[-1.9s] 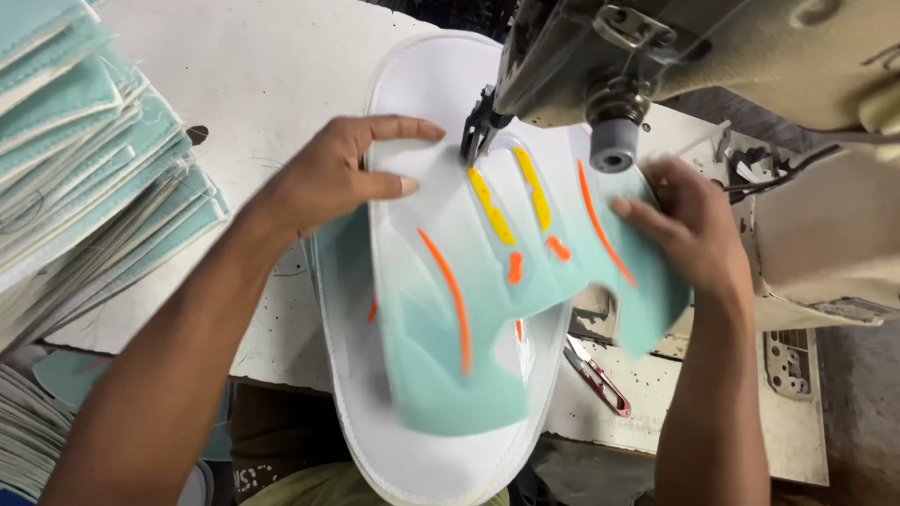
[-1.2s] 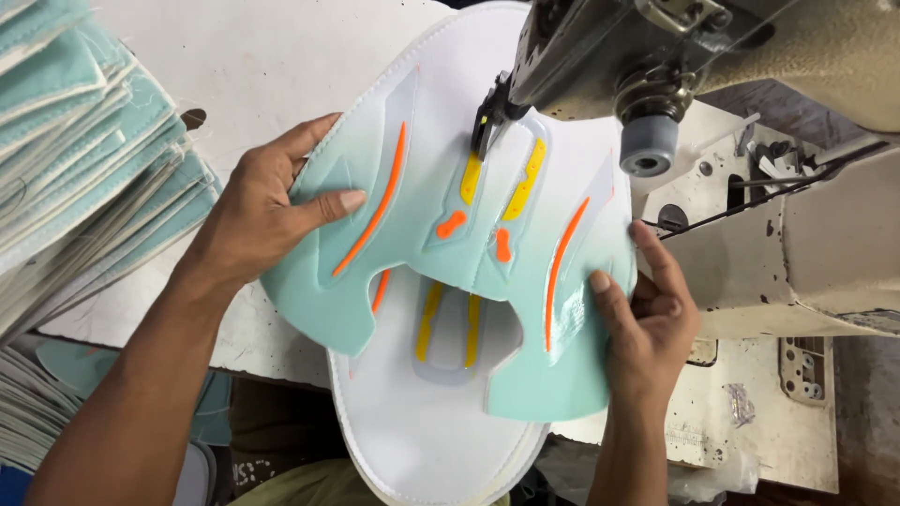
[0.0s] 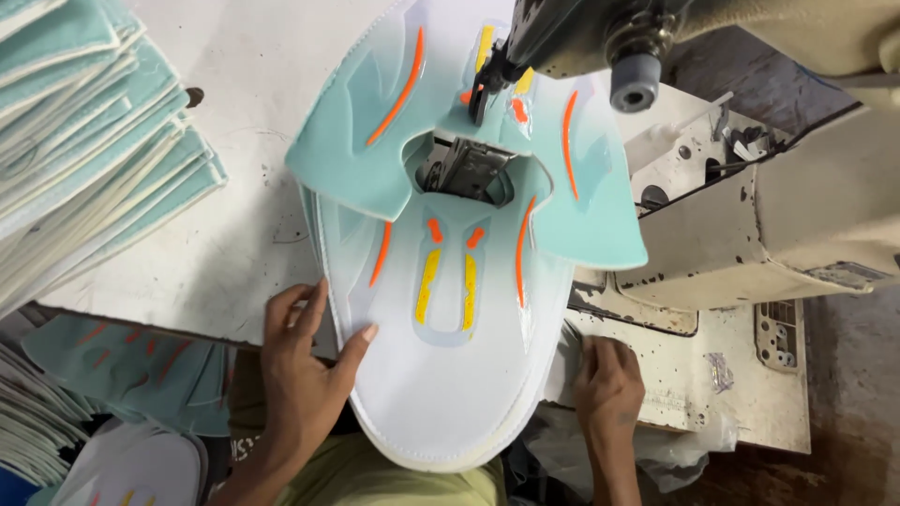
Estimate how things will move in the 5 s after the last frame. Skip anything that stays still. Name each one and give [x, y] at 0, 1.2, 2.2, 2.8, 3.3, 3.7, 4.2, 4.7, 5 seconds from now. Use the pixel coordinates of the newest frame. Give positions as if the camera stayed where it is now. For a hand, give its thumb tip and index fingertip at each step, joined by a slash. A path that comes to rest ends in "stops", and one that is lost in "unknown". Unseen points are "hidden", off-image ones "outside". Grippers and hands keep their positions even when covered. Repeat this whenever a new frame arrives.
mint and white shoe upper: [499, 70] [499, 70] [499, 70] [499, 70] outside outside outside hidden hidden
mint and white shoe upper: [447, 288] [471, 265] [471, 160] [509, 130] [509, 130] [509, 130] [496, 151] [501, 145] [504, 120]
red-handled thread snips: [577, 342] [677, 262] [659, 160] [679, 144] [574, 54] [613, 113] [670, 197] [662, 165] [657, 138]
left hand: [369, 335]/[323, 280] [390, 235]/[378, 151] [399, 124]/[394, 54] [308, 49]/[293, 45] outside outside [423, 224]/[428, 139] [441, 204]/[429, 142] [445, 171]/[436, 112]
right hand: [584, 346]/[592, 338] [608, 238]/[651, 226] [591, 161]/[601, 155] [665, 168]/[655, 159] [583, 81]/[590, 79] [546, 57]/[555, 55] [618, 223]/[624, 170] [589, 182]/[594, 147] [589, 157]/[595, 124]

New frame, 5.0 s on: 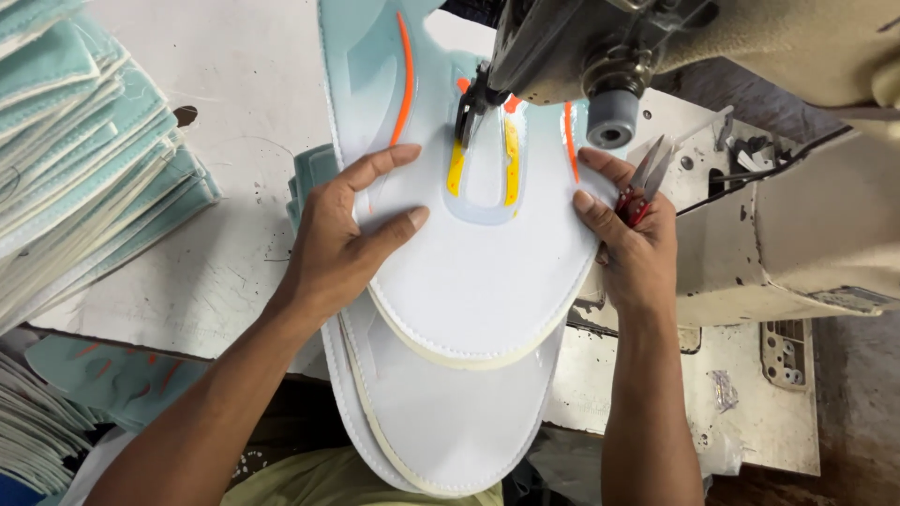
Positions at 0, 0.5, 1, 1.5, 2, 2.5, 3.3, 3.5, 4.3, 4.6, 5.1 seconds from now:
mint and white shoe upper: [484, 166] [491, 133] [507, 126] [523, 154] [514, 158] [480, 190] [488, 115] [488, 96] [483, 79] stops
mint and white shoe upper: [461, 396] [461, 396] [461, 396] [461, 396] [461, 396] [461, 396] [461, 396] [461, 396] [453, 337] [470, 372] outside
red-handled thread snips: [641, 190] [648, 163] [593, 257] [492, 366] [651, 112] [641, 264] [645, 184] [643, 163] [584, 355] [635, 362] outside
left hand: [424, 217]/[415, 154] [430, 165]/[427, 104] [428, 111]/[446, 47] [456, 228]/[429, 164] [411, 152]/[431, 98] [361, 223]/[348, 138] [364, 125]/[352, 48] [365, 112]/[354, 39] [381, 341]/[329, 282] [369, 341]/[301, 279] outside/[474, 503]
right hand: [577, 195]/[585, 157] [581, 166]/[591, 140] [538, 247]/[544, 216] [482, 352]/[481, 294] [630, 110]/[645, 104] [579, 258]/[604, 216] [586, 175]/[596, 172] [587, 158]/[594, 160] [534, 347]/[579, 311] [565, 364]/[581, 320] outside/[731, 475]

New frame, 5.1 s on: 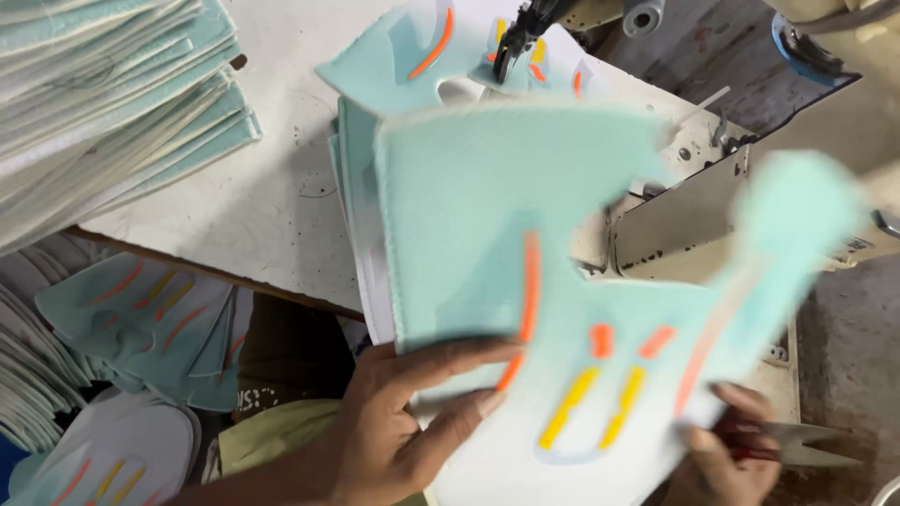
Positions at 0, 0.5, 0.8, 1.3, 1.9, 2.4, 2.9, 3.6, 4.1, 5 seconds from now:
mint and white shoe upper: [513, 49] [513, 49] [513, 49] [513, 49] [470, 38] outside hidden hidden hidden hidden
mint and white shoe upper: [591, 405] [481, 199] [480, 179] [487, 159] [498, 134] [498, 134] [498, 134] [501, 138] [515, 104] [549, 106]
red-handled thread snips: [773, 443] [623, 243] [626, 220] [634, 181] [660, 142] hidden hidden [640, 162] [647, 130] [535, 233]
left hand: [481, 392]/[502, 330] [423, 142]/[421, 107] [428, 116]/[425, 84] [434, 94]/[433, 60] [365, 18]/[353, 11] outside unknown
right hand: [688, 416]/[713, 390] [572, 228]/[587, 206] [574, 208]/[588, 188] [581, 174]/[596, 153] [663, 142]/[654, 126] [580, 60]/[591, 60] [620, 63]/[613, 60] [589, 165]/[593, 138] [598, 128]/[604, 109] [507, 217]/[512, 191]

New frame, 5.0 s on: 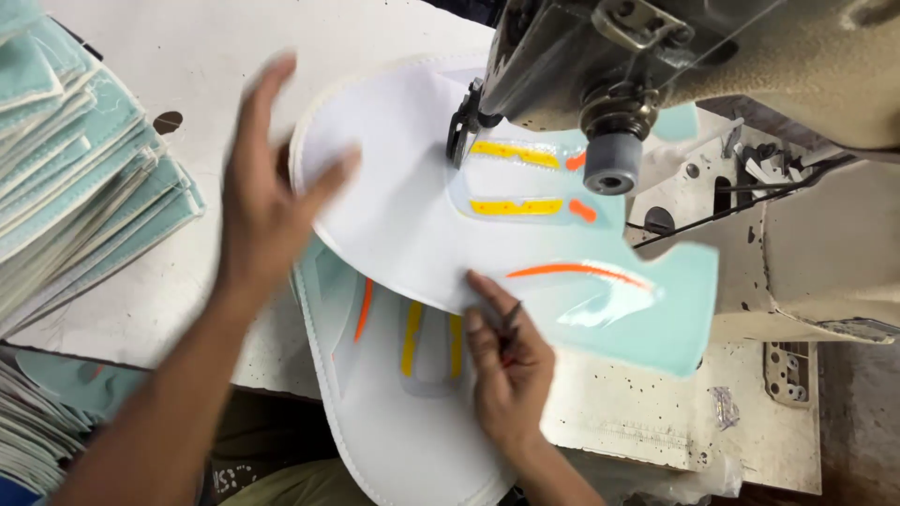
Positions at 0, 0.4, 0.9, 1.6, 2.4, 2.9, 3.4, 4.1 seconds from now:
mint and white shoe upper: [515, 180] [514, 180] [502, 198] [466, 174] [487, 114] stops
mint and white shoe upper: [433, 344] [433, 344] [433, 344] [433, 344] [427, 350] [425, 394] outside [434, 304]
red-handled thread snips: [508, 330] [656, 366] [654, 169] [626, 285] [554, 388] [583, 393] [597, 379] [618, 356]
left hand: [371, 165]/[320, 71] [442, 252]/[425, 180] [399, 201]/[425, 139] [351, 190]/[343, 115] [364, 387]/[298, 317] [363, 393]/[281, 323] outside [363, 252]/[361, 219]
right hand: [474, 315]/[480, 278] [597, 336]/[580, 313] [629, 187]/[631, 168] [567, 267]/[604, 218] [522, 374]/[547, 335] [529, 393]/[581, 344] outside [542, 330]/[568, 292]

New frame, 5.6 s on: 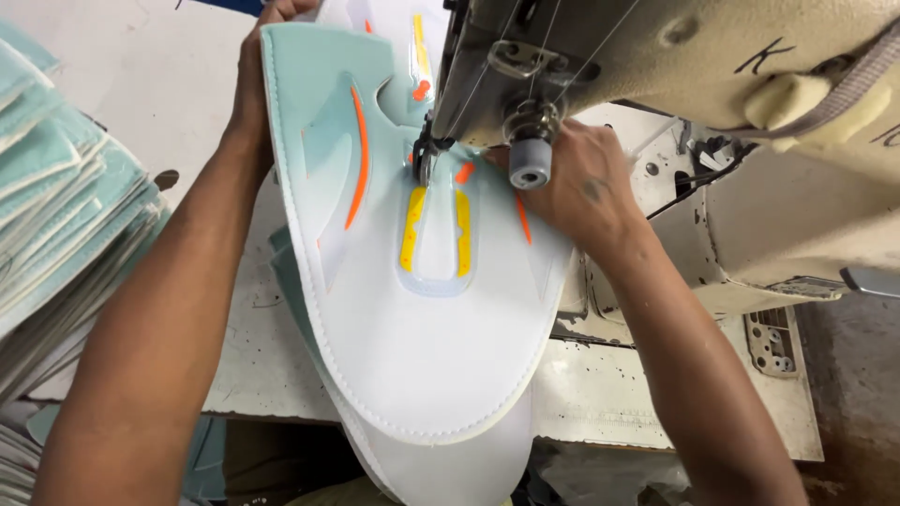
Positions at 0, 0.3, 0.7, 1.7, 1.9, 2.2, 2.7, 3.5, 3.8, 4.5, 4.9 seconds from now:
mint and white shoe upper: [426, 49] [432, 28] [365, 17] hidden hidden hidden hidden hidden hidden hidden hidden
mint and white shoe upper: [437, 233] [437, 233] [437, 233] [437, 194] [440, 182] [445, 179] [480, 186] [465, 198] [446, 234] [438, 175] [446, 163]
red-handled thread snips: [485, 152] hidden hidden [581, 188] [590, 179] [593, 181] [541, 324] [580, 139] [602, 296] [587, 241] [603, 226]
left hand: [306, 33]/[321, 20] [343, 11]/outside [238, 21]/[189, 6] [382, 255]/[366, 197] [383, 237]/[371, 178] [387, 219]/[383, 159] [357, 177]/[282, 87] [371, 216]/[381, 163] [343, 221]/[326, 145] [330, 188]/[321, 133] [294, 170]/[264, 120]
right hand: [505, 158]/[519, 152] [497, 141]/[501, 117] [577, 154]/[587, 129] [526, 205]/[531, 175] [528, 192]/[534, 165] [535, 198]/[544, 190] [488, 313]/[492, 286] [568, 148]/[584, 131] [546, 292]/[557, 259] [533, 234]/[562, 192] [562, 225]/[571, 201]

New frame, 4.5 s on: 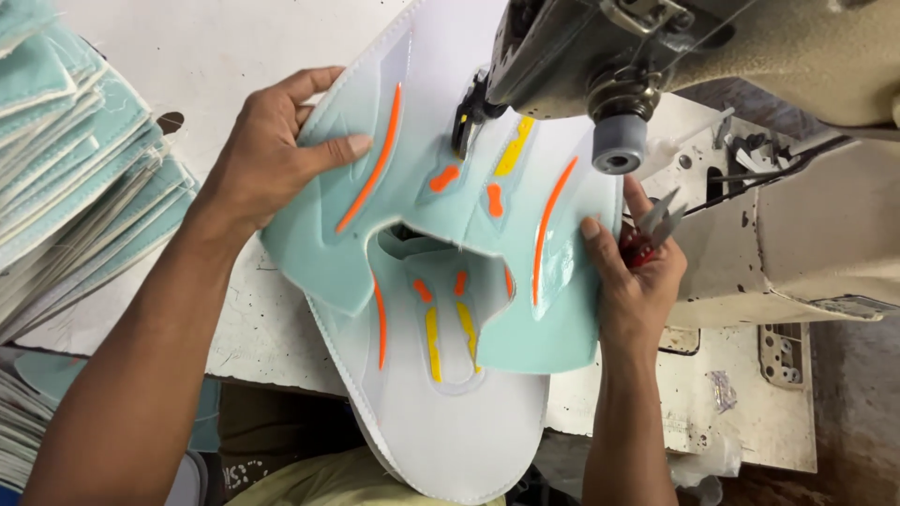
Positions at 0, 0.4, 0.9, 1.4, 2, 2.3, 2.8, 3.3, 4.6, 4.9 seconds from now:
mint and white shoe upper: [489, 143] [500, 130] [498, 124] [498, 124] [498, 124] [498, 124] [498, 124] [498, 124] outside outside
mint and white shoe upper: [451, 342] [451, 342] [449, 378] [444, 458] [467, 361] [438, 313] [455, 245] [469, 218] [484, 182] [484, 182]
red-handled thread snips: [647, 236] [664, 221] [570, 397] [618, 496] [631, 394] [600, 370] [625, 290] [635, 272] hidden hidden
left hand: [367, 146]/[361, 82] [328, 121]/[299, 59] [381, 402]/[309, 342] [384, 434]/[315, 372] [372, 374]/[369, 311] [359, 273]/[355, 214] [378, 210]/[365, 150] [387, 181]/[350, 103] outside outside
right hand: [586, 222]/[623, 178] [618, 215]/[629, 188] [523, 383]/[562, 348] [539, 480]/[566, 429] [564, 384]/[597, 351] [527, 348]/[554, 306] [549, 282]/[571, 243] [556, 259]/[577, 221] [581, 98]/[582, 68] [570, 101]/[571, 53]

